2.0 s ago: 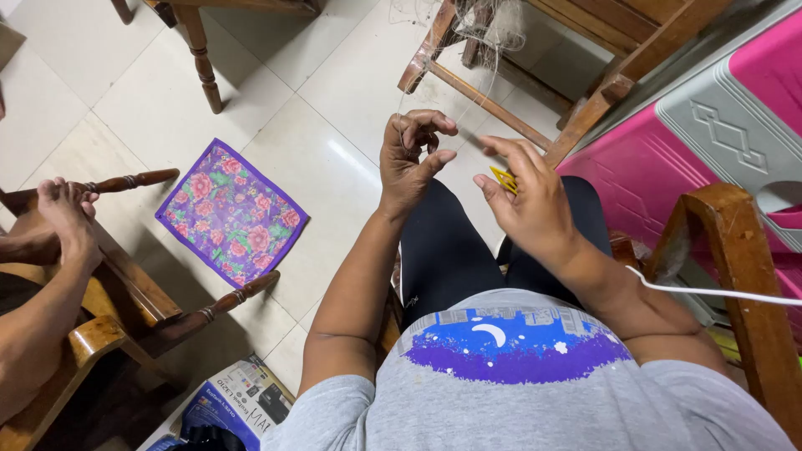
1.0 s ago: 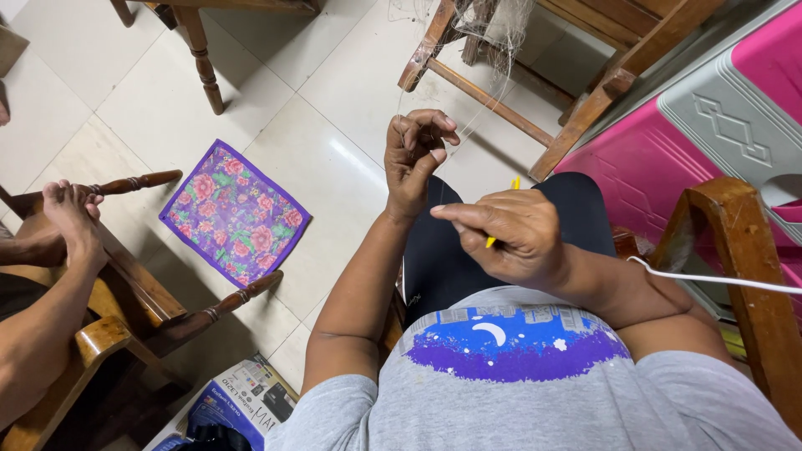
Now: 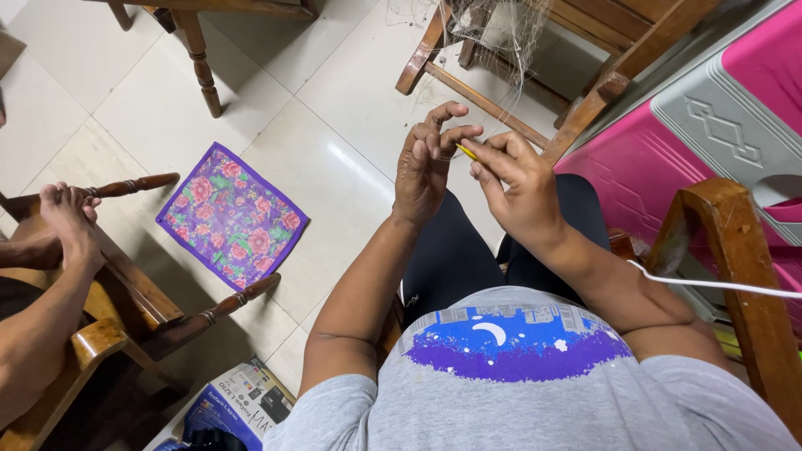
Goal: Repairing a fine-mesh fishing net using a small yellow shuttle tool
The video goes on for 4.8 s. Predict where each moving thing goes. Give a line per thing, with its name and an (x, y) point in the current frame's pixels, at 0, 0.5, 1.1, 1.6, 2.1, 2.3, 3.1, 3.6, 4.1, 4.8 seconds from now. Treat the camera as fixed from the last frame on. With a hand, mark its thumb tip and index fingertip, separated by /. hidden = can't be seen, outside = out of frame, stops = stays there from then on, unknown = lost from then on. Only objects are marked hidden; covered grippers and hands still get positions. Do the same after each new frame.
yellow netting shuttle: (471, 154) (466, 149) (478, 165) (443, 211) (493, 162) (492, 135) (486, 132) (496, 138) (484, 220) (501, 233)
fine-mesh fishing net: (495, 38) (498, 37) (515, 39) (502, 12) (471, 25) (476, 28) (476, 35) (474, 34) (480, 33) (491, 38)
left hand: (419, 142)/(435, 156) (427, 139)/(446, 154) (424, 137)/(436, 159) (388, 125)/(403, 145) (371, 132)/(388, 160) (372, 133)/(387, 158) (375, 132)/(389, 155) (393, 150)/(396, 164) (414, 138)/(401, 146) (445, 158)/(411, 149)
right hand: (482, 162)/(466, 142) (462, 150)/(460, 141) (444, 184)/(434, 183) (457, 249)/(437, 248) (493, 170)/(484, 162) (461, 141)/(463, 105) (447, 121)/(447, 117) (462, 141)/(462, 124) (458, 215)/(446, 202) (456, 240)/(442, 220)

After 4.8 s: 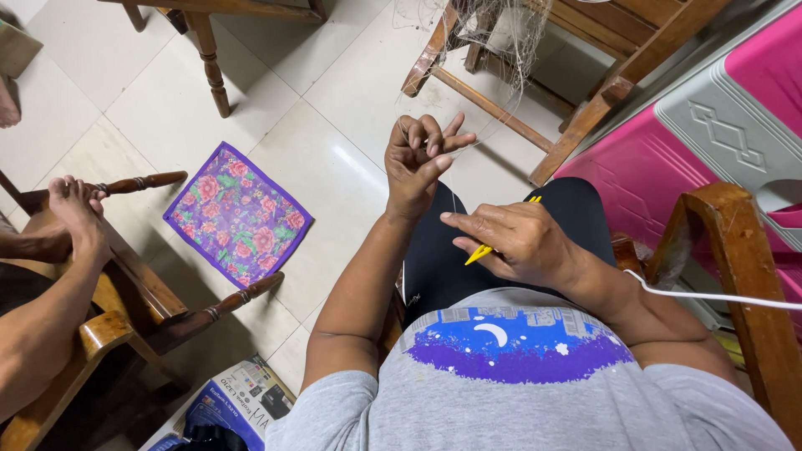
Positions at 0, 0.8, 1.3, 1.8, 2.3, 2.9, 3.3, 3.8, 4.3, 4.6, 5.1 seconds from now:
yellow netting shuttle: (501, 232) (521, 68) (494, 70) (470, 141) (469, 144) (473, 127) (462, 165) (529, 186) (507, 87) (512, 76) (468, 174)
left hand: (448, 158)/(414, 148) (453, 140)/(425, 146) (453, 141)/(427, 150) (452, 141)/(415, 150) (455, 139)/(418, 149) (451, 137)/(413, 146) (446, 137)/(406, 144) (447, 140)/(409, 146) (450, 142)/(418, 149) stops
right hand: (457, 238)/(443, 218) (481, 83)/(492, 116) (473, 99)/(479, 116) (458, 172)/(454, 181) (462, 178)/(449, 169) (453, 154)/(441, 159) (457, 190)/(447, 198) (496, 189)/(482, 198) (463, 108)/(471, 120) (479, 95)/(479, 118) (453, 197)/(441, 202)

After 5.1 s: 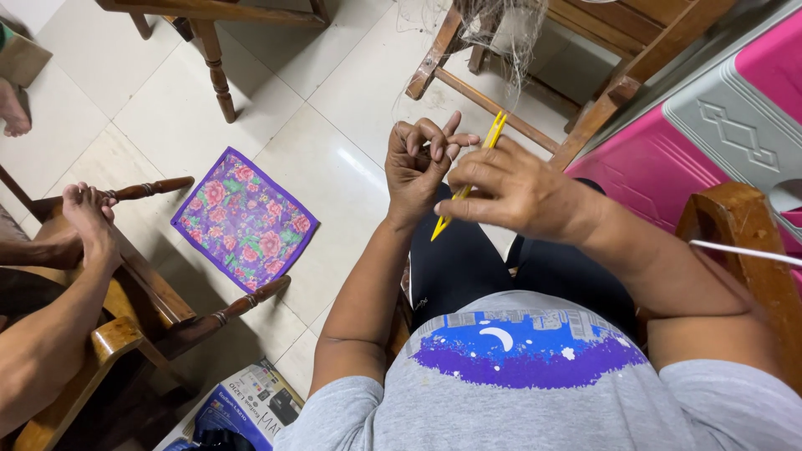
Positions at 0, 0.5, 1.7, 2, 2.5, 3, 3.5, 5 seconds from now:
yellow netting shuttle: (470, 175) (561, 188) (508, 201) (495, 224) (638, 121) (522, 101) (502, 114) (498, 211)
left hand: (457, 147)/(418, 153) (450, 142)/(412, 151) (466, 158)/(426, 155) (463, 153)/(450, 156) (435, 138)/(431, 140) (439, 143)/(433, 143) (437, 148)/(435, 148) (420, 135)/(424, 129)
right hand: (456, 199)/(444, 204) (541, 192)/(536, 188) (481, 176)/(475, 177) (471, 192)/(463, 190) (586, 139)/(621, 63) (491, 96)/(478, 107) (497, 104)/(477, 118) (477, 209)/(464, 201)

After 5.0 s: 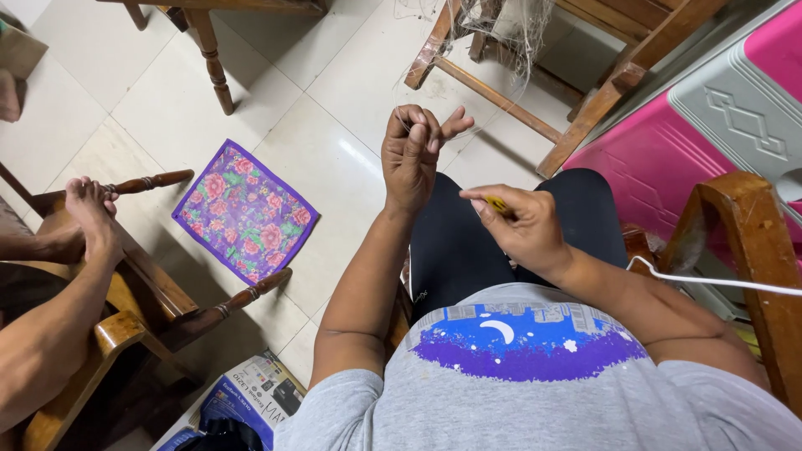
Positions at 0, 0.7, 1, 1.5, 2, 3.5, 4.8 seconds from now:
yellow netting shuttle: (499, 205) (487, 145) (481, 145) (486, 157) (489, 168) (485, 226) (486, 152)
fine-mesh fishing net: (504, 30) (507, 29) (510, 32) (518, 33) (517, 34) (517, 37) (524, 31)
left hand: (419, 127)/(423, 121) (470, 169)/(432, 139) (471, 159)/(437, 139) (445, 140)/(455, 142) (476, 167)/(459, 158) (462, 161)/(442, 170) (463, 145)/(423, 148)
right hand: (477, 203)/(464, 196) (488, 149)/(483, 133) (474, 143)/(478, 136) (478, 154)/(488, 152) (475, 237)/(469, 238) (472, 272)/(478, 283) (498, 162)/(494, 153)

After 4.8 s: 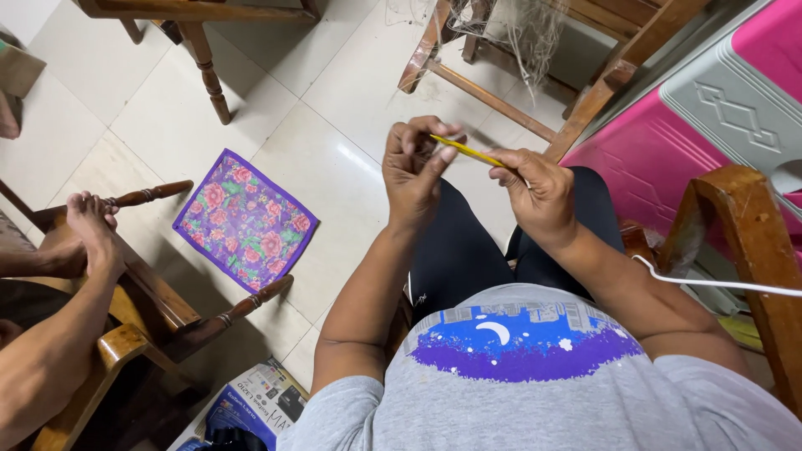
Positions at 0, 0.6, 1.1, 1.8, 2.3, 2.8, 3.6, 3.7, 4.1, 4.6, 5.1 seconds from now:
yellow netting shuttle: (476, 154) (529, 129) (537, 141) (551, 128) (536, 146) (488, 124) (569, 134) (571, 124) (682, 164) (561, 285) (484, 128)
fine-mesh fishing net: (508, 33) (477, 32) (465, 26) (505, 39) (500, 37) (509, 36) (525, 44) (528, 41) (462, 24) (458, 25) (480, 27)
left hand: (453, 148)/(414, 152) (409, 150)/(383, 146) (419, 123)/(401, 135) (417, 127)/(401, 133) (424, 131)/(413, 133) (439, 145)/(427, 135) (430, 135)/(415, 127) (422, 131)/(406, 125) (407, 136)/(381, 130) (415, 126)/(374, 132) (368, 170)/(428, 141)
right hand: (488, 163)/(484, 154) (526, 148)/(521, 137) (536, 145)/(525, 154) (547, 134)/(536, 132) (533, 150)/(533, 145) (478, 129)/(476, 123) (569, 135)/(562, 123) (564, 119)/(561, 124) (727, 160)/(700, 168) (561, 301)/(532, 305) (482, 133)/(475, 125)

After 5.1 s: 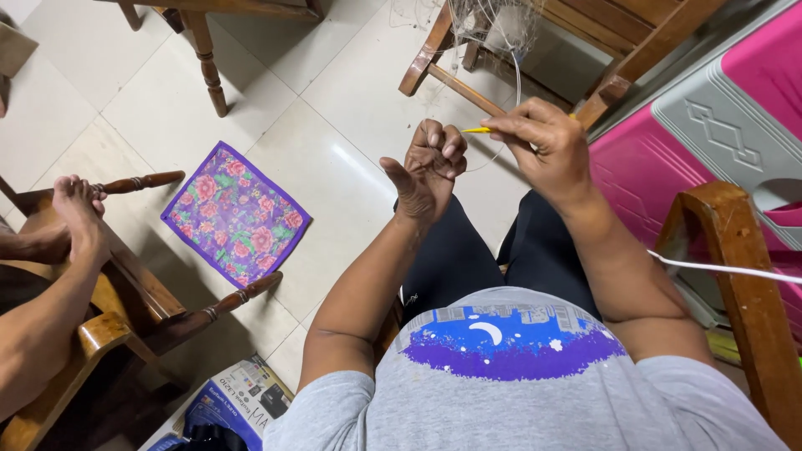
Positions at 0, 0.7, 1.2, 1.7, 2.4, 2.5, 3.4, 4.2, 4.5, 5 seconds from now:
yellow netting shuttle: (489, 129) (518, 112) (487, 139) (587, 155) (710, 154) (722, 139) (555, 133) (629, 114) (632, 107) (656, 101)
fine-mesh fishing net: (491, 30) (500, 44) (500, 43) (469, 33) (473, 37) (473, 37) (544, 7) outside outside (553, 10)
left hand: (373, 164)/(433, 139) (373, 150)/(451, 145) (377, 148)/(451, 146) (426, 153)/(403, 134) (428, 152)/(403, 135) (429, 155)/(405, 136) (496, 103)/(517, 115) (463, 55)/(466, 51) (460, 77)/(456, 74) (457, 82)/(470, 88)
right hand: (487, 134)/(481, 126) (493, 136)/(488, 142) (462, 172)/(459, 168) (583, 159)/(583, 155) (736, 133)/(728, 137) (794, 109)/(786, 150) (516, 120)/(516, 114) (629, 86)/(628, 87) (646, 72)/(643, 73) (673, 64)/(673, 63)

